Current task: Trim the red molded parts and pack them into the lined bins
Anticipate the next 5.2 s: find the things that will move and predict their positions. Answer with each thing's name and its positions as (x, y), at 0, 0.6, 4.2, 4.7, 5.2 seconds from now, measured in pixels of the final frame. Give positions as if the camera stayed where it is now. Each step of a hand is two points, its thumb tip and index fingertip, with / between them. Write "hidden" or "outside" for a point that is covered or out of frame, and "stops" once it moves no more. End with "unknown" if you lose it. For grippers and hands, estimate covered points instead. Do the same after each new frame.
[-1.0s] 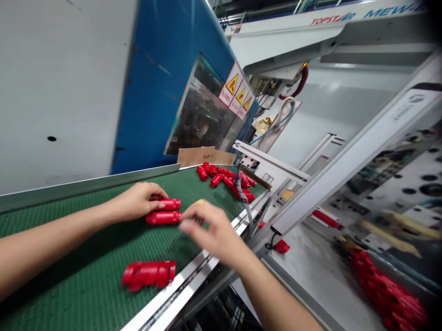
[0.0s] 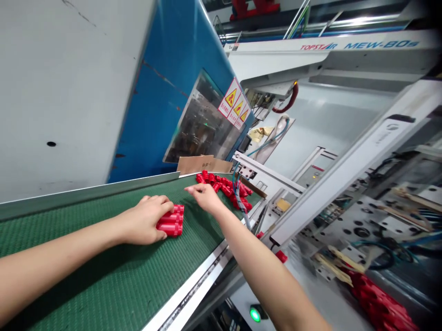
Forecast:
right hand: (187, 189)/(184, 191) (179, 195)/(179, 188) unknown

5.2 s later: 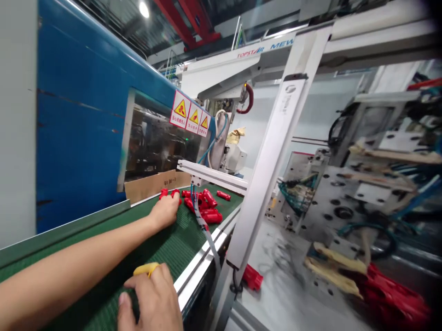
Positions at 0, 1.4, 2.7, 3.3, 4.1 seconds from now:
bunch of red molded parts: (169, 194) (93, 280) (88, 286) (92, 278) (96, 276)
left hand: (182, 210)/(179, 203) (88, 287)/(99, 274) (81, 305)/(99, 272) (86, 301)/(101, 267) (89, 299)/(110, 253)
right hand: (121, 305)/(123, 290) (109, 254)/(108, 250) (131, 245)/(129, 230) (158, 232)/(157, 229) (163, 206)/(169, 197)

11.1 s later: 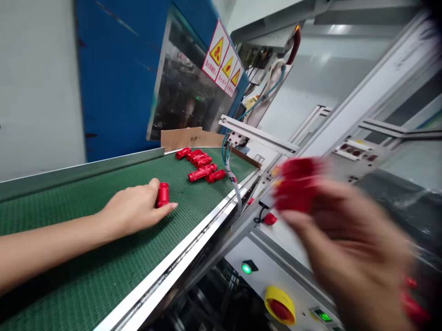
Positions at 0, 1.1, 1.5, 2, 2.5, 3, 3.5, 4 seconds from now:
bunch of red molded parts: (163, 195) (158, 211) (153, 213) (150, 214) (150, 207) (150, 209) (145, 209) (149, 203)
red molded part: (202, 173) (202, 173) (182, 164) (158, 187) (152, 194) hidden hidden hidden
red molded part: (216, 176) (216, 176) (216, 176) (216, 176) (192, 174) (167, 172) (143, 179) (140, 183)
left hand: (171, 199)/(159, 193) (156, 219)/(159, 206) (152, 225)/(158, 205) (152, 221)/(156, 205) (151, 221)/(158, 191) (153, 222)/(159, 194) (138, 227)/(115, 225) (149, 221)/(146, 182)

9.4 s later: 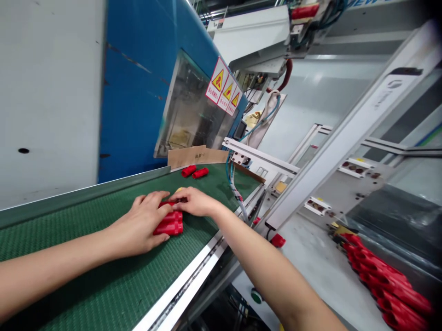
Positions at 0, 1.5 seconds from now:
left hand: (166, 231)/(175, 209) (168, 237)/(172, 199)
right hand: (172, 205)/(166, 202) (174, 197)/(170, 193)

